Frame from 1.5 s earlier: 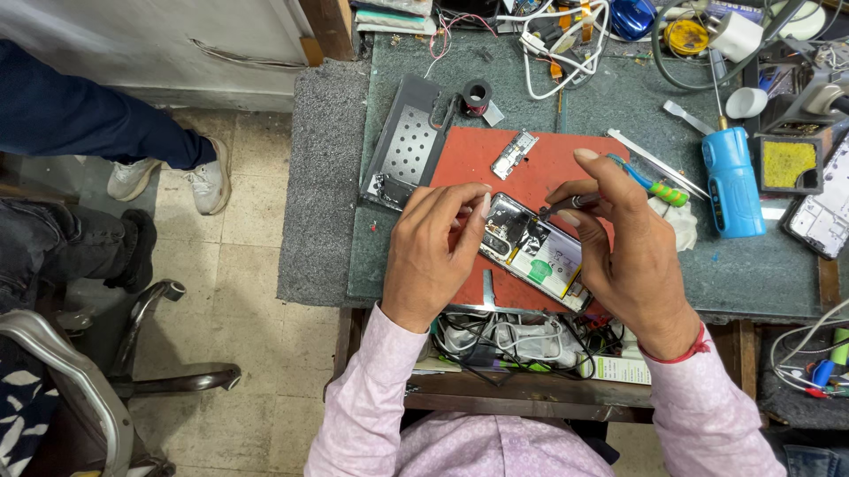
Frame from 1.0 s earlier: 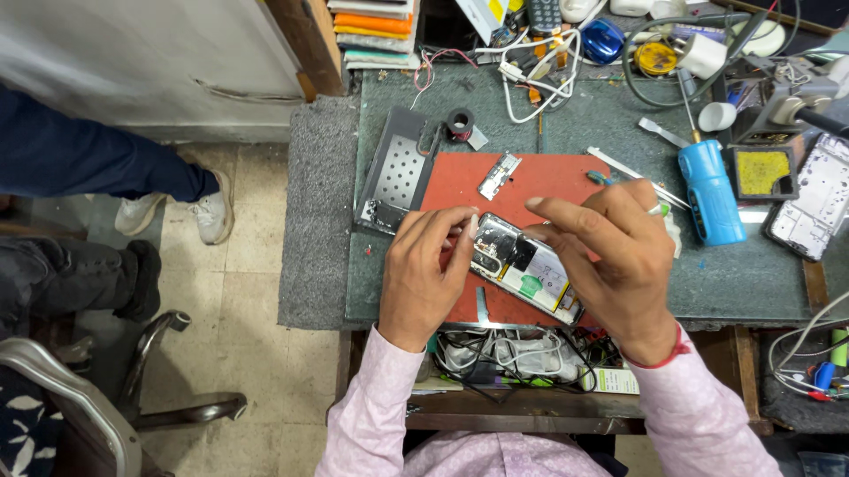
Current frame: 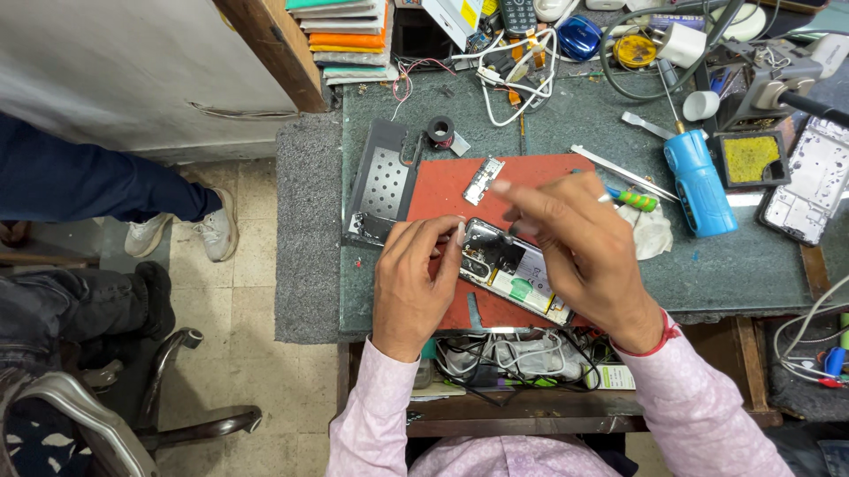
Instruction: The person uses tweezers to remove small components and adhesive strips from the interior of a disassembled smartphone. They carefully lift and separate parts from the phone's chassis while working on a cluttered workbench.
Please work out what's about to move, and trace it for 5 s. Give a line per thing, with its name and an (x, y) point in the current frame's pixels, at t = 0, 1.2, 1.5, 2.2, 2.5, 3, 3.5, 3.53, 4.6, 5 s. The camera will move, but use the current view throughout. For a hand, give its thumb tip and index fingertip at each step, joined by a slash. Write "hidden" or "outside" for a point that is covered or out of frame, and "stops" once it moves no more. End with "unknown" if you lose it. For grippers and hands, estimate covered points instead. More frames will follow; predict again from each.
opened smartphone with exposed battery: (515, 272) (522, 275) (522, 275) (533, 280) (523, 281) (504, 283) stops
silver precision screwdriver: (528, 232) (563, 182) (564, 197) stops
left hand: (461, 237)/(456, 223) (455, 236)/(448, 205) (452, 236)/(447, 206) (528, 280)/(521, 227) (533, 276)/(534, 250) (523, 305)/(522, 247) (527, 305)/(519, 249) (527, 305)/(519, 249) (526, 295)/(518, 246) (524, 291)/(517, 247)
right hand: (539, 228)/(503, 184) (569, 189)/(576, 180) (603, 192)/(604, 178) (547, 325)/(583, 249) (553, 324)/(571, 257) (593, 284)/(571, 256) (586, 275)/(559, 250) (586, 274)/(557, 248) (579, 284)/(563, 265) (586, 267)/(559, 247)

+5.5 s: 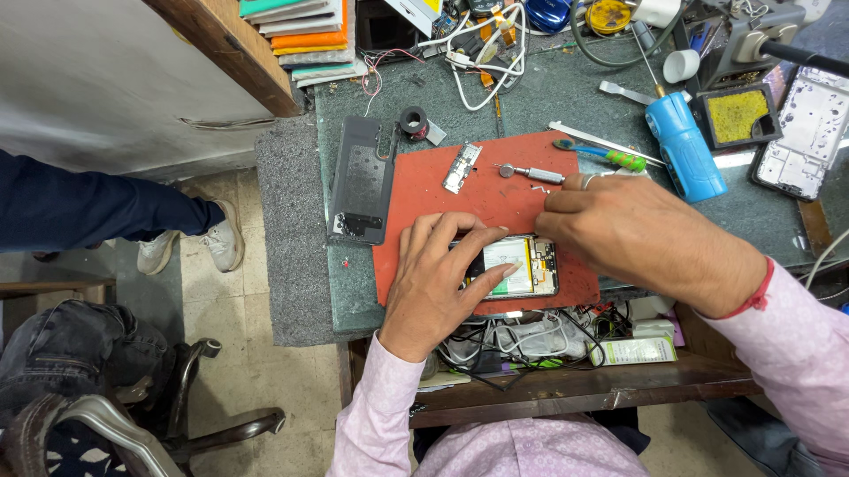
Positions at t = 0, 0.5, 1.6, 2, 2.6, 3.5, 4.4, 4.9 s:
long metal tweezers: (606, 143) (606, 143) (606, 126) (731, 97) (663, 186) (618, 213) (617, 212) (610, 212)
left hand: (510, 273)/(499, 234) (510, 272)/(499, 233) (522, 283)/(499, 226) (532, 298)/(506, 222) (548, 310)/(503, 242) (537, 274)/(494, 212) (539, 278)/(496, 215) unknown
right hand: (569, 244)/(553, 230) (568, 248)/(542, 232) (636, 134)/(616, 115) (686, 125)/(688, 118) (609, 213)/(634, 183) (566, 223)/(585, 208) stops

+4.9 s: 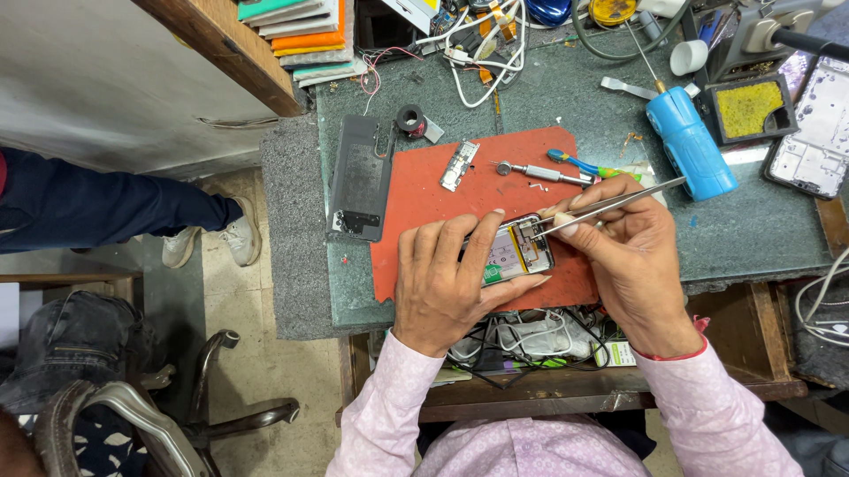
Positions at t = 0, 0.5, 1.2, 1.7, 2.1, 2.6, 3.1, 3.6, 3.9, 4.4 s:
opened smartphone with exposed battery: (487, 256) (489, 257) (489, 257) (491, 272) (487, 264) (458, 252) (438, 262) (467, 266) (488, 270) (480, 254)
long metal tweezers: (610, 207) (609, 215) (622, 207) (649, 202) (652, 185) (598, 217) (571, 227) (555, 235) (544, 228) (544, 228)
right hand: (564, 225)/(581, 209) (563, 223)/(584, 210) (573, 216)/(586, 201) (594, 209)/(606, 193) (598, 203)/(613, 171) (605, 226)/(595, 202) (600, 240)/(597, 222) (593, 247)/(592, 236) (582, 262)/(576, 243) (553, 252)/(547, 232)

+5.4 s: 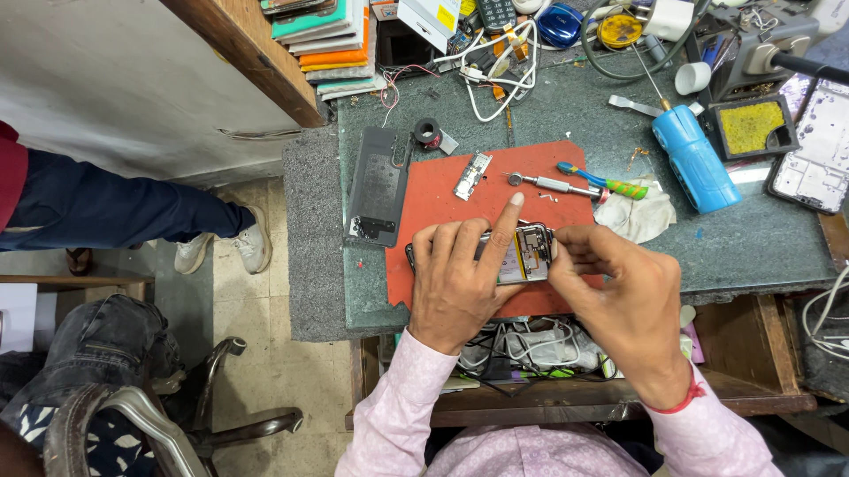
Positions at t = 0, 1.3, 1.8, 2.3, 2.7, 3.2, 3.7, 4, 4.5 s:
opened smartphone with exposed battery: (483, 257) (485, 257) (486, 255) (483, 254) (484, 254) (488, 260) (480, 267) (485, 270) (489, 289)
left hand: (532, 283)/(517, 201) (530, 287)/(517, 202) (530, 285)/(517, 199) (528, 281)/(517, 199) (528, 280)/(517, 200) (545, 276)/(514, 213) (519, 256)/(517, 243) (513, 263)/(510, 251) (496, 280)/(495, 277)
right hand: (557, 253)/(563, 236) (566, 234)/(557, 220) (566, 236)/(556, 220) (559, 238)/(554, 221) (556, 230)/(552, 221) (561, 234)/(553, 219) (553, 255)/(549, 235) (549, 266)/(548, 244) (539, 306)/(560, 280)

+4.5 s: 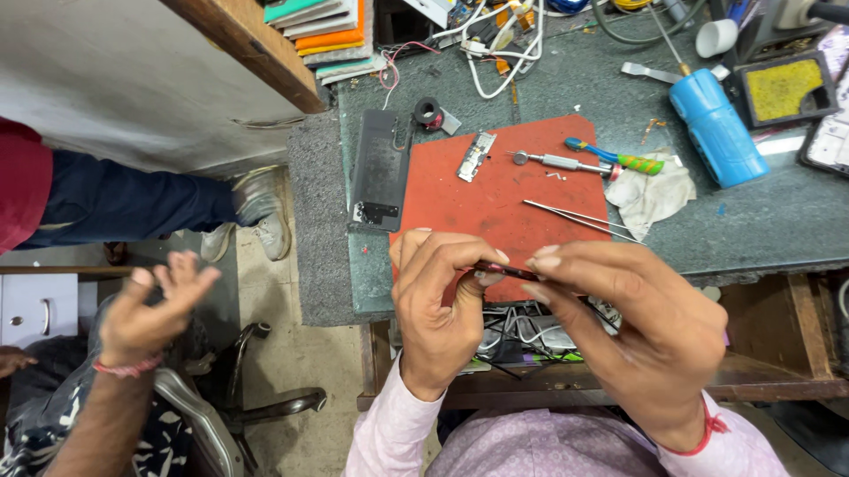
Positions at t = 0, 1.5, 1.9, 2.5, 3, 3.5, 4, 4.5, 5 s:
opened smartphone with exposed battery: (488, 270) (477, 295) (496, 267) (512, 256) (516, 253) (511, 254) stops
left hand: (497, 261)/(496, 258) (470, 280)/(482, 283) (509, 262)/(516, 247) (524, 246)/(534, 242) (534, 240)/(540, 238) (528, 240)/(533, 236) (527, 240)/(532, 236) stops
right hand: (540, 288)/(561, 261) (523, 315)/(519, 294) (542, 277)/(553, 253) (564, 255)/(577, 243) (579, 246)/(584, 226) (576, 246)/(588, 231) (566, 250)/(580, 243) (561, 253)/(571, 244) (558, 257)/(565, 245)

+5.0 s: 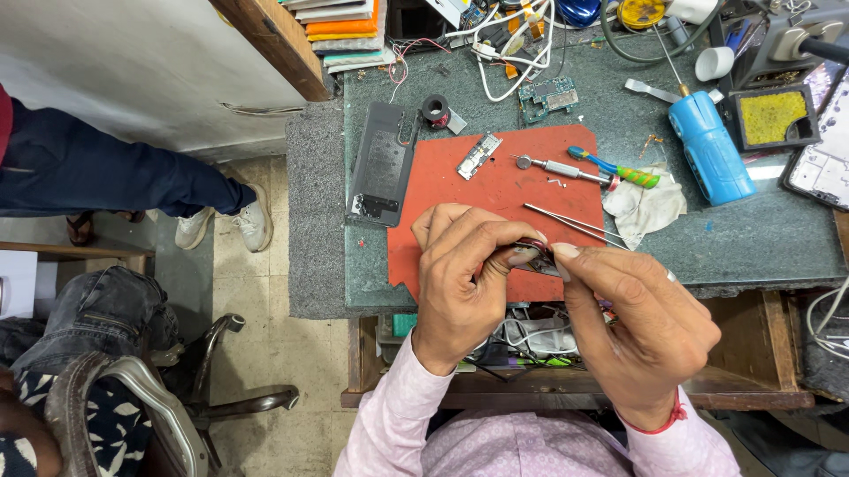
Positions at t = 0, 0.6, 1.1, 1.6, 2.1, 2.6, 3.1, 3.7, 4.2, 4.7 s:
opened smartphone with exposed battery: (511, 254) (511, 254) (516, 257) (516, 257) (516, 256) (522, 254) (523, 254) (524, 256) (527, 257) (534, 259)
left hand: (526, 243)/(536, 237) (527, 245)/(539, 231) (531, 248)/(541, 232) (528, 249)/(544, 225) (528, 248)/(542, 224) (535, 247)/(545, 220) (530, 246)/(544, 222) (528, 248)/(548, 223) (530, 248)/(550, 223) (529, 247)/(555, 221)
right hand: (562, 258)/(573, 247) (568, 270)/(587, 237) (569, 254)/(577, 238) (569, 254)/(579, 252) (565, 252)/(574, 247) (573, 244)/(579, 246) (576, 247)/(582, 251) (574, 246)/(584, 246) (576, 250)/(585, 248) (584, 247)/(591, 251)

